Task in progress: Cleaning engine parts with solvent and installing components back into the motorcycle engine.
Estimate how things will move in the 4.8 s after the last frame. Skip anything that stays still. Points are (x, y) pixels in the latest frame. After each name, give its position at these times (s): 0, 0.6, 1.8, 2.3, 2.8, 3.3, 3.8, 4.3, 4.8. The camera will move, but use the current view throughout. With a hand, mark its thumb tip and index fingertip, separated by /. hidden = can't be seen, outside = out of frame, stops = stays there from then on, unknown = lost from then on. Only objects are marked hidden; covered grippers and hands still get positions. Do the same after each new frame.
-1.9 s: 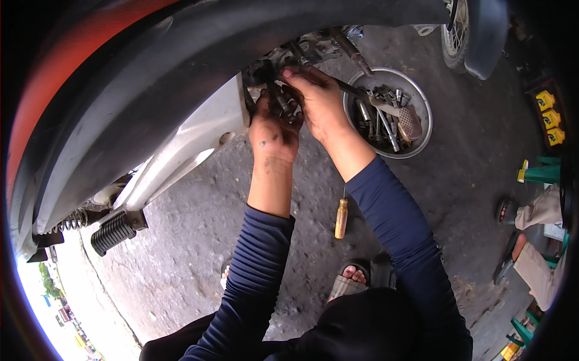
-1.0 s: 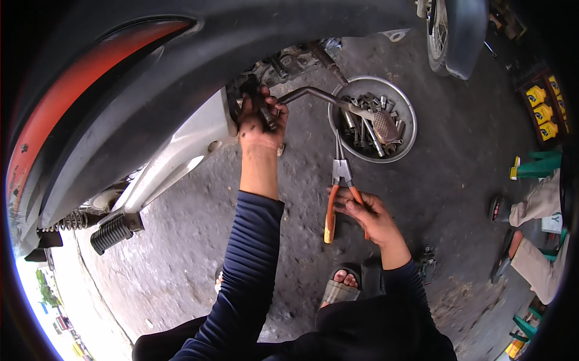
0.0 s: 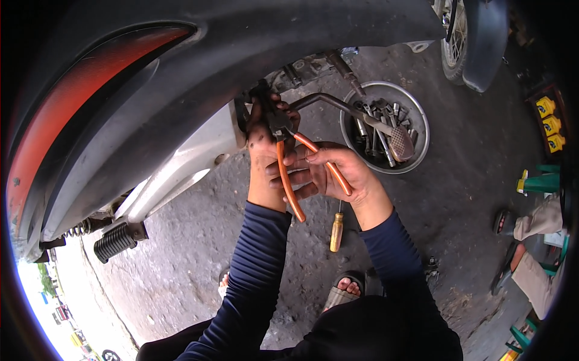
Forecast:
orange-handled circlip pliers: (289, 144) (289, 143) (288, 141) (286, 142) (286, 143) (283, 143) (294, 142) (306, 141) (301, 132)
left hand: (253, 97)/(267, 96) (254, 97)/(267, 95) (259, 115)/(274, 97) (260, 120)/(268, 101) (260, 119)/(264, 100) (256, 119)/(265, 98) (264, 120)/(264, 98) (260, 107)/(273, 102) (257, 107)/(269, 97)
right hand: (315, 153)/(286, 158) (317, 153)/(287, 158) (313, 148)/(285, 156) (312, 149)/(287, 154) (310, 151)/(286, 151) (307, 152)/(285, 154) (320, 165)/(297, 154) (315, 160)/(318, 158) (305, 146)/(307, 147)

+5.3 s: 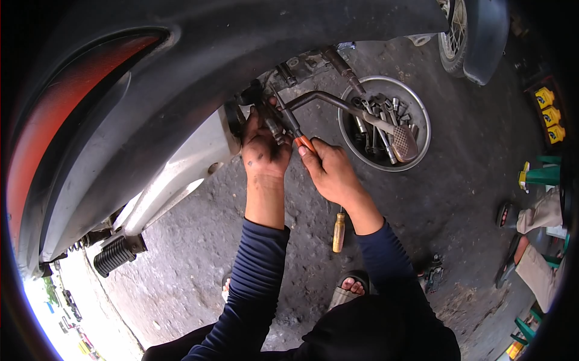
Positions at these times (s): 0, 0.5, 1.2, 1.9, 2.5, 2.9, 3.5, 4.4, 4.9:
orange-handled circlip pliers: (298, 134) (298, 137) (345, 198) (343, 201) stops
left hand: (251, 110)/(262, 98) (250, 110)/(262, 99) (253, 108)/(259, 91) (277, 212)/(285, 210) (271, 207)/(275, 205) (269, 200)/(269, 198) (258, 97)/(269, 114) (225, 284)/(223, 278) (233, 289)/(232, 273)
right hand: (301, 149)/(303, 149) (299, 151)/(302, 153) (344, 209)/(351, 211) (270, 93)/(250, 113) (266, 104)/(263, 110) (248, 103)/(263, 108) (325, 278)/(329, 283) (258, 67)/(263, 80) (260, 61)/(276, 56)

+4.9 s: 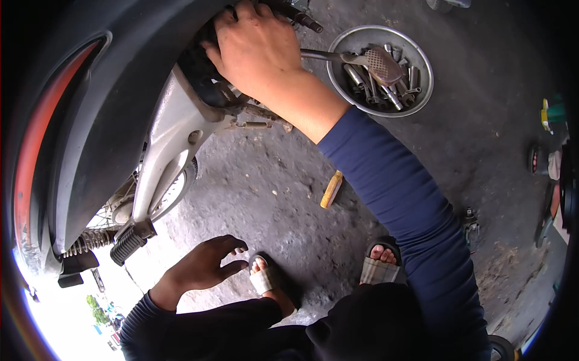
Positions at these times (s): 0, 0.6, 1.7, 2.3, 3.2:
left hand: (247, 266)/(246, 250) (240, 267)/(237, 247) (217, 274)/(215, 261) (216, 283)/(216, 267) (111, 303)/(115, 303)
right hand: (225, 35)/(242, 28) (240, 35)/(253, 18) (379, 154)/(396, 139) (405, 193)/(422, 181) unknown

